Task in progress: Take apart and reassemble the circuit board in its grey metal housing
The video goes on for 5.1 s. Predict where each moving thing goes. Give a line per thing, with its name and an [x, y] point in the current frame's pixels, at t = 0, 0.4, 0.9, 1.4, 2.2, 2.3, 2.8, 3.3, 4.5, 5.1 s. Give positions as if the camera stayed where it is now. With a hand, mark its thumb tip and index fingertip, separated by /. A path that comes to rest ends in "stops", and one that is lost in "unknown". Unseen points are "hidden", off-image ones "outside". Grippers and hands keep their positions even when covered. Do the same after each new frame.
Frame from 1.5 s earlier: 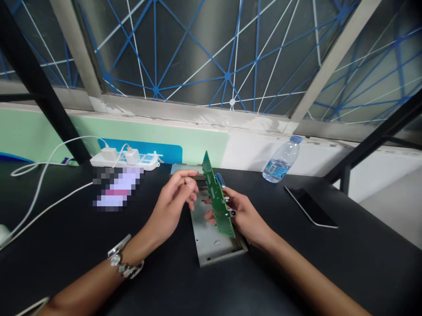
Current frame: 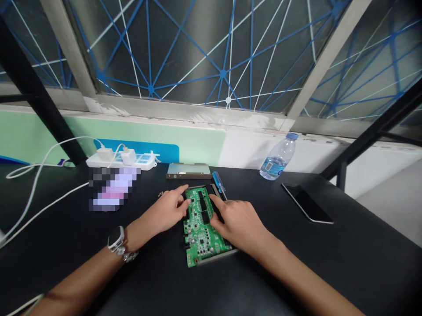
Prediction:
green circuit board: [204, 226] [211, 225] [210, 225] [208, 225] [205, 224] [205, 224] [196, 220] stops
grey metal housing tray: [212, 225] [212, 225] [212, 224] [210, 224] [206, 223] [206, 223] [198, 220] stops
blue-handled screwdriver: [224, 193] [224, 193] [224, 193] [224, 193] [224, 193] [224, 193] [224, 193] [226, 203] [252, 180] [233, 136]
left hand: [191, 200]/[190, 187] [191, 200]/[190, 186] [166, 185]/[168, 187] [160, 192]/[162, 194] [158, 192]/[162, 196] [162, 190]/[164, 194] [186, 189]/[187, 193] [192, 190]/[191, 192] [190, 186]/[192, 186] [202, 186]/[201, 186]
right hand: [218, 213]/[213, 201] [224, 212]/[215, 200] [229, 222]/[220, 201] [228, 226]/[218, 201] [228, 235]/[216, 200] [229, 235]/[216, 200] [210, 223]/[210, 198] [227, 206]/[230, 207] [234, 180]/[230, 181] [216, 152]/[218, 158]

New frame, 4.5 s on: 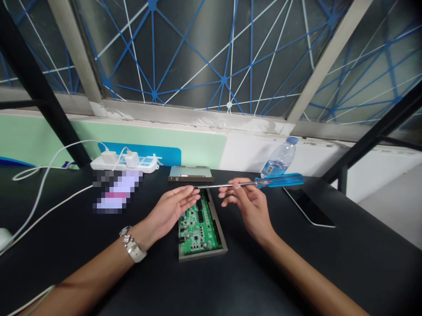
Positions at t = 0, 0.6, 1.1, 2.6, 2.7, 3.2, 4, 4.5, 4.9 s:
blue-handled screwdriver: [254, 183] [235, 142] [216, 149] [212, 151] [212, 152] [210, 152] [210, 154] [207, 153] [205, 154]
small silver screw: [196, 188] [203, 186] [204, 185] [204, 186] [204, 186] hidden hidden hidden hidden
left hand: [192, 188]/[194, 189] [204, 188]/[203, 189] [204, 187]/[205, 189] [202, 188]/[205, 189] [203, 188]/[205, 189] [204, 186]/[204, 183] [205, 184]/[209, 184] [207, 185]/[206, 183] [204, 183]/[208, 185]
right hand: [235, 183]/[231, 184] [218, 156]/[219, 162] [207, 163]/[208, 169] [205, 166]/[207, 173] [204, 167]/[207, 173] [203, 167]/[208, 174] [204, 174]/[200, 171] [202, 171]/[206, 175] [202, 173]/[199, 167]

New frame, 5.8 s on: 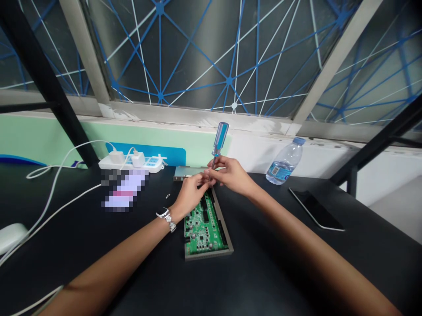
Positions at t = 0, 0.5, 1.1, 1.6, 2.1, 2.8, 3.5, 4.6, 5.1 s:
left hand: [212, 182]/[213, 182] [216, 183]/[217, 177] [215, 181]/[213, 182] [216, 183]/[215, 180] [213, 182]/[215, 182] [212, 180]/[216, 181] [212, 181]/[217, 180] [199, 186]/[204, 187] [197, 186]/[202, 188]
right hand: [207, 171]/[209, 168] [210, 169]/[207, 167] [208, 170]/[207, 165] [211, 170]/[208, 168] [209, 169]/[214, 170] [211, 162]/[213, 159] [215, 155]/[222, 158] [216, 159]/[220, 155] [213, 158]/[220, 155]

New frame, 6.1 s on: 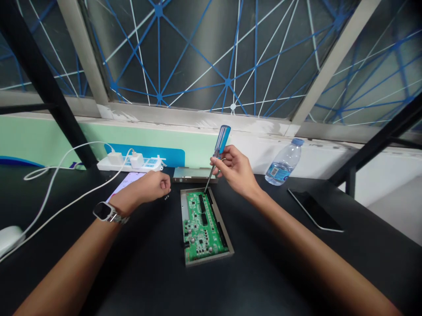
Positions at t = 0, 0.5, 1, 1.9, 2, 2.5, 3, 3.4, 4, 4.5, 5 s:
blue-handled screwdriver: [216, 158] [220, 159] [220, 164] [224, 161] [223, 162] [223, 160] [215, 157] [193, 152] [191, 156] stops
small silver screw: [167, 197] [178, 195] [188, 192] [191, 192] [191, 192] [190, 191] [190, 191] [189, 191] hidden hidden hidden
left hand: [167, 190]/[166, 192] [163, 194]/[166, 197] [188, 192]/[186, 195] [189, 195]/[187, 197] [190, 195]/[188, 197] [190, 193]/[188, 195] [189, 193]/[188, 195] [189, 191]/[187, 194] [187, 189]/[187, 193] [188, 190]/[187, 192] [194, 182]/[188, 183]
right hand: [213, 159]/[220, 158] [219, 153]/[225, 157] [211, 161]/[225, 158] [217, 157]/[229, 154] [217, 157]/[228, 155] [216, 158]/[225, 155] [205, 156]/[209, 160] [186, 152]/[191, 156] [185, 156]/[189, 160] [184, 158]/[187, 161] [184, 159]/[188, 162]

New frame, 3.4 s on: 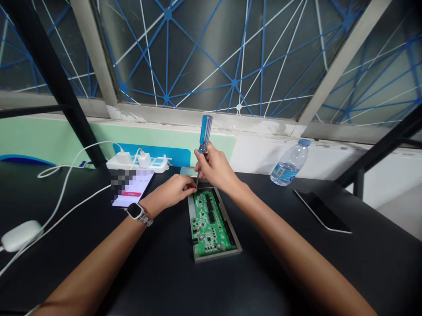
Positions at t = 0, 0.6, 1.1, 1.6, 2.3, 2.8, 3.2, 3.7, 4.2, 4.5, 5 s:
left hand: [196, 190]/[195, 193] [195, 188]/[194, 192] [195, 189]/[194, 191] [201, 181]/[195, 182] [200, 181]/[202, 183] [203, 181]/[196, 179] [202, 180]/[198, 181] [202, 181]/[202, 180] [202, 181]/[196, 181] [200, 182]/[201, 183] [201, 181]/[197, 179]
right hand: [195, 151]/[200, 155] [193, 156]/[198, 160] [192, 158]/[195, 161] [193, 159]/[196, 161] [196, 170]/[192, 165] [193, 168]/[198, 169] [193, 169]/[199, 168] [195, 168]/[195, 167] [193, 167]/[201, 168] [195, 168]/[192, 165] [195, 166]/[200, 169]

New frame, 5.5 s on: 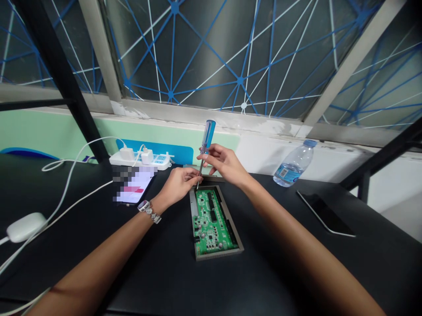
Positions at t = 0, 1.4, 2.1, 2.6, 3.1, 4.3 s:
green circuit board: [212, 222] [212, 222] [212, 222] [212, 222] [212, 231] [200, 232]
grey metal housing tray: [214, 221] [214, 221] [214, 221] [214, 221] [212, 232] [200, 233]
blue-handled screwdriver: [204, 154] [204, 154] [203, 155] [201, 156] [244, 152] [257, 192]
left hand: [203, 178]/[203, 180] [199, 180]/[202, 181] [193, 186]/[195, 190] [193, 187]/[195, 191] [208, 196]/[197, 186] [204, 197]/[198, 195]
right hand: [200, 156]/[202, 153] [203, 157]/[206, 153] [199, 157]/[207, 153] [197, 159]/[206, 156] [247, 143]/[246, 145] [259, 183]/[261, 184]

